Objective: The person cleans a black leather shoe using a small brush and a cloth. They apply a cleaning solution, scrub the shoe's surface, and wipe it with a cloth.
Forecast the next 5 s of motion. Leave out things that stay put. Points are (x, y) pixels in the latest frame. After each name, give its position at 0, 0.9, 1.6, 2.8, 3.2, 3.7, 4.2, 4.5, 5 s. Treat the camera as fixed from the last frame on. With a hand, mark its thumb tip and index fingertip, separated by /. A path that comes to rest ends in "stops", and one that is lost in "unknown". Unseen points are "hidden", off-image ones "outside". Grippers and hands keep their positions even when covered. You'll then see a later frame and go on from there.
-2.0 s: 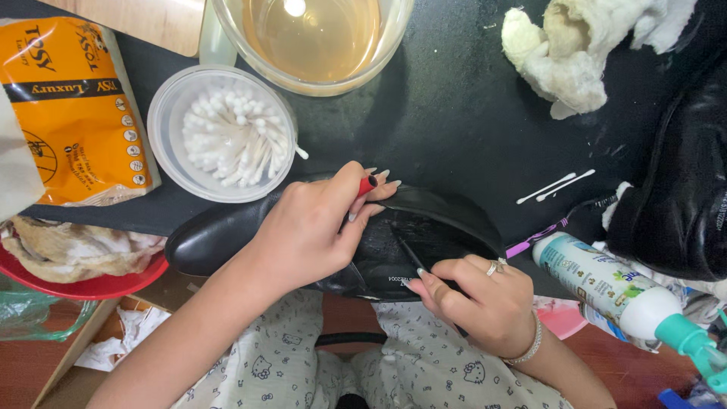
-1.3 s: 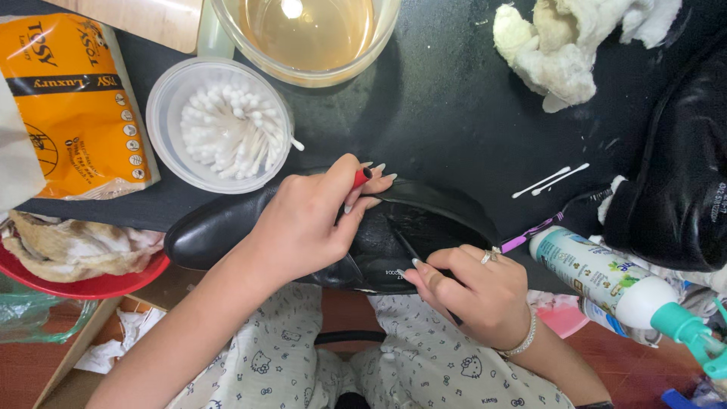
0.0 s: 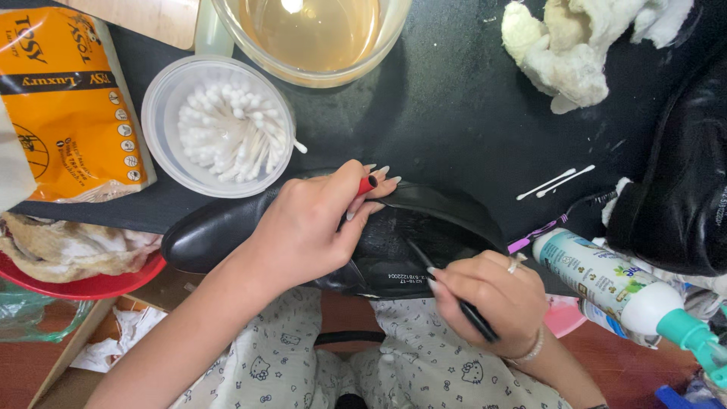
thin black brush pen: (451, 290) (440, 281) (434, 284) (449, 280) (449, 281) (445, 282) (449, 285) (469, 291) (458, 284)
red pen cap: (366, 185) (374, 187) (375, 183) (378, 186) (380, 185) (380, 184) (379, 185) (375, 186) (378, 171)
right hand: (431, 277)/(443, 275) (417, 264)/(432, 267) (416, 269)/(435, 282) (422, 256)/(437, 267) (420, 257)/(440, 271) (417, 261)/(432, 271) (421, 265)/(435, 275) (450, 255)/(461, 270) (432, 246)/(445, 265)

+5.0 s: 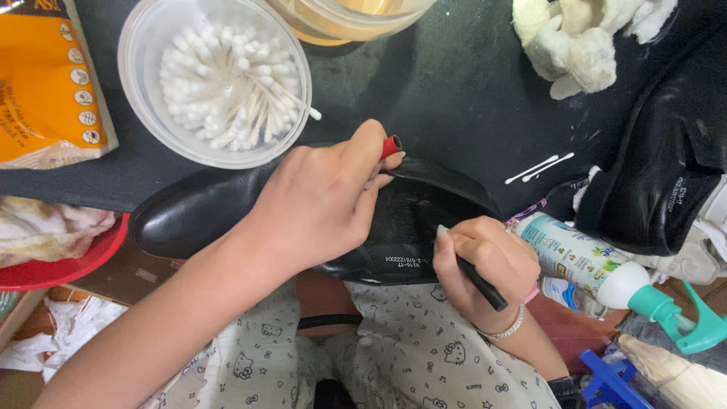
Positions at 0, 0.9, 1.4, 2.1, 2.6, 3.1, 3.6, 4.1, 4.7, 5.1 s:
black leather shoe: (369, 229) (374, 229) (372, 228) (378, 235) (380, 240) (401, 236) (403, 226) (406, 202) stops
thin black brush pen: (465, 267) (462, 265) (457, 264) (500, 272) (500, 292) (513, 279) (491, 245) (471, 230) (465, 237) (468, 238)
red pen cap: (390, 147) (392, 141) (392, 144) (416, 144) (450, 172) (437, 144) (395, 139) (400, 143) (406, 147) (406, 148)
left hand: (377, 174)/(368, 161) (376, 172)/(373, 154) (377, 174)/(371, 157) (409, 183)/(389, 152) (427, 177)/(410, 173) (395, 161)/(405, 152) (400, 159)/(386, 156) (397, 152)/(378, 163) (393, 146)/(380, 163) (392, 150)/(386, 155)
right hand: (437, 229)/(452, 248) (438, 226)/(451, 245) (434, 228)/(447, 245) (489, 245)/(497, 260) (474, 269)/(499, 273) (493, 259)/(516, 272) (481, 215)/(492, 244) (459, 204)/(473, 232) (449, 208)/(462, 230) (450, 207)/(465, 232)

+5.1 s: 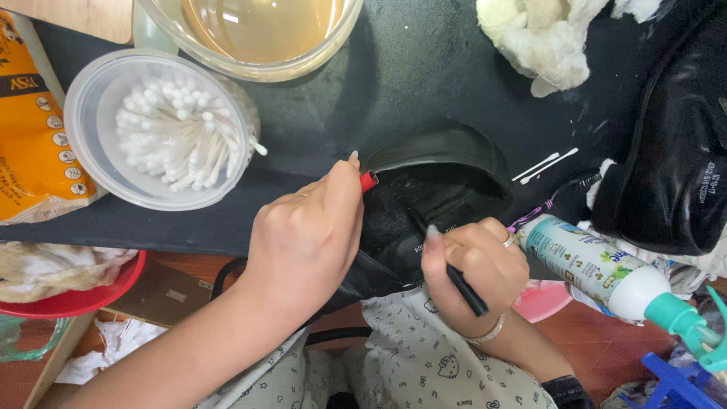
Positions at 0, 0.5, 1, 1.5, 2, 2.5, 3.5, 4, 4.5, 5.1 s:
thin black brush pen: (445, 261) (446, 253) (443, 246) (444, 252) (441, 250) (440, 256) (444, 262) (445, 254) stops
left hand: (354, 183)/(347, 190) (356, 180)/(342, 196) (356, 181)/(344, 192) (358, 179)/(341, 203) stops
right hand: (426, 230)/(441, 256) (424, 233)/(450, 241) (425, 230)/(439, 239) (425, 231)/(437, 239) (422, 233)/(432, 240) (419, 238)/(431, 247) (424, 242)/(440, 253) (428, 238)/(439, 246) stops

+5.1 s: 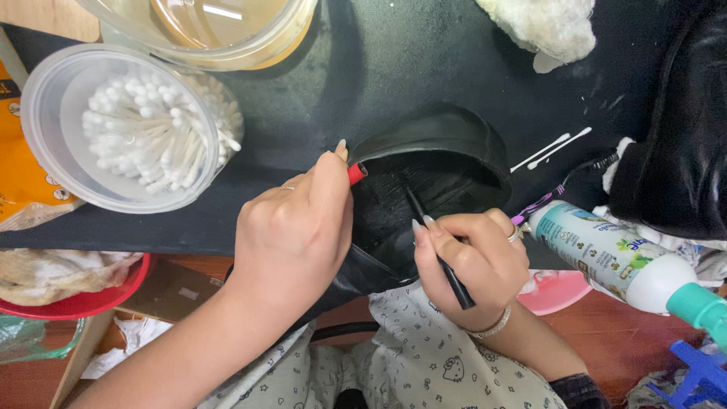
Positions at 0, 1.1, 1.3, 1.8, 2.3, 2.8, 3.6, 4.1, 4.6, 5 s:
black leather shoe: (363, 225) (364, 225) (363, 229) (362, 243) (362, 237) stops
thin black brush pen: (437, 244) (447, 249) (501, 276) (480, 256) (469, 246) (463, 245) (453, 246) (455, 248) (455, 246) (461, 246)
red pen cap: (356, 173) (355, 173) (353, 174) (358, 212) (369, 183) (356, 165) stops
left hand: (345, 170)/(328, 197) (345, 168)/(328, 195) (345, 175)/(332, 185) (361, 194)/(349, 201) (352, 187)/(350, 182) (347, 183)/(373, 121) (344, 185)/(367, 122) (343, 185)/(366, 124) (342, 189)/(367, 119) (339, 189)/(368, 114)
right hand: (417, 229)/(429, 235) (430, 234)/(444, 237) (467, 252)/(493, 245) (462, 215)/(477, 237) (453, 202)/(468, 231) (444, 199)/(460, 231) (429, 201)/(444, 236) (435, 200)/(450, 232) stops

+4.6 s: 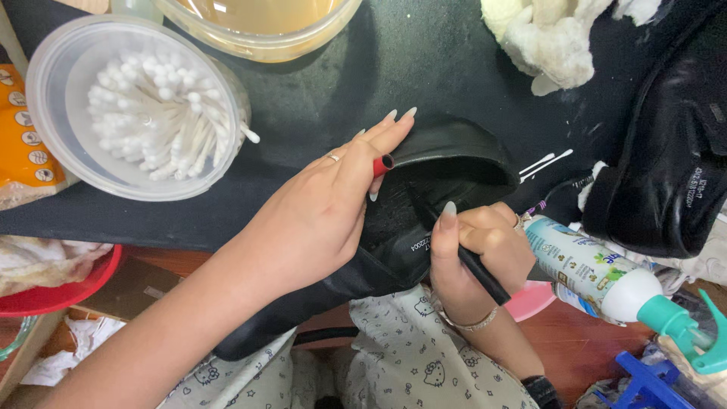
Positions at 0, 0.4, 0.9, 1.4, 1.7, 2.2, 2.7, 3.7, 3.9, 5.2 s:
black leather shoe: (373, 239) (374, 235) (374, 234) (377, 234) (376, 235) (375, 232) (374, 232) (409, 318) (426, 349) (439, 249)
thin black brush pen: (461, 250) (467, 250) (465, 247) (466, 247) (468, 251) (461, 250) (464, 253) (621, 282) (630, 346) (462, 337)
red pen cap: (382, 165) (382, 162) (382, 165) (385, 166) (386, 168) (387, 167) (386, 167) (406, 209) (412, 262) (523, 260)
left hand: (357, 187)/(393, 120) (355, 187)/(396, 115) (358, 190)/(403, 112) (361, 188)/(404, 114) (361, 186)/(405, 114) (361, 184)/(403, 114) (361, 182)/(404, 109) (402, 268)/(380, 227) (402, 299)/(400, 276) (486, 256)/(501, 255)
right hand: (441, 208)/(455, 236) (445, 205)/(458, 232) (447, 205)/(463, 229) (446, 206)/(462, 230) (448, 206)/(462, 229) (442, 212)/(454, 238) (450, 211)/(457, 242) (591, 262)/(631, 296) (600, 323)/(649, 352) (428, 317)/(462, 324)

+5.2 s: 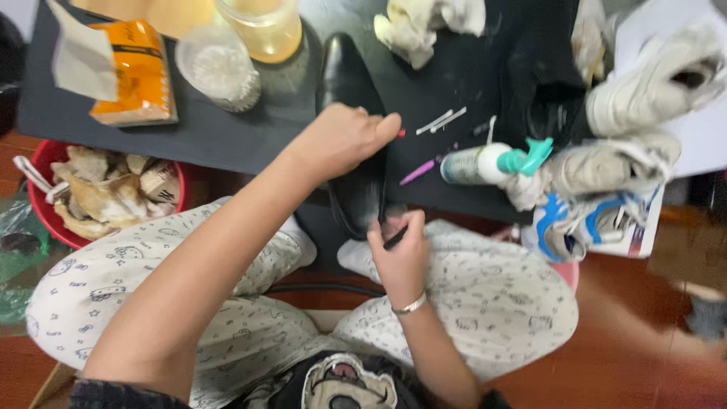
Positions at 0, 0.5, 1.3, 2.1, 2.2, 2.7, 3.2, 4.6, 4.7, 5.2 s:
black leather shoe: (352, 139) (346, 103) (350, 112) (369, 151) (365, 144) (332, 140) (362, 136) (340, 117) (337, 120) (345, 116)
thin black brush pen: (398, 236) (371, 233) (373, 242) (415, 227) (409, 238) (395, 264) (415, 224) (397, 195) (408, 197) (380, 186)
red pen cap: (400, 133) (269, 125) (257, 158) hidden hidden hidden hidden (280, 186) (277, 183) (283, 171)
left hand: (379, 136)/(382, 127) (309, 140)/(279, 133) (286, 171)/(269, 164) (337, 197)/(349, 178) (352, 192)/(375, 184) (373, 209)/(396, 205) (343, 186)/(359, 175) (299, 180)/(290, 191) (298, 173)/(288, 187) (299, 166)/(288, 181)
right hand: (369, 220)/(395, 223) (347, 221)/(371, 220) (347, 230)/(367, 238) (351, 227)/(404, 224) (338, 231)/(397, 231) (317, 239)/(374, 253) (345, 210)/(405, 194) (378, 182)/(390, 180) (408, 193)/(406, 179) (377, 183)/(383, 181)

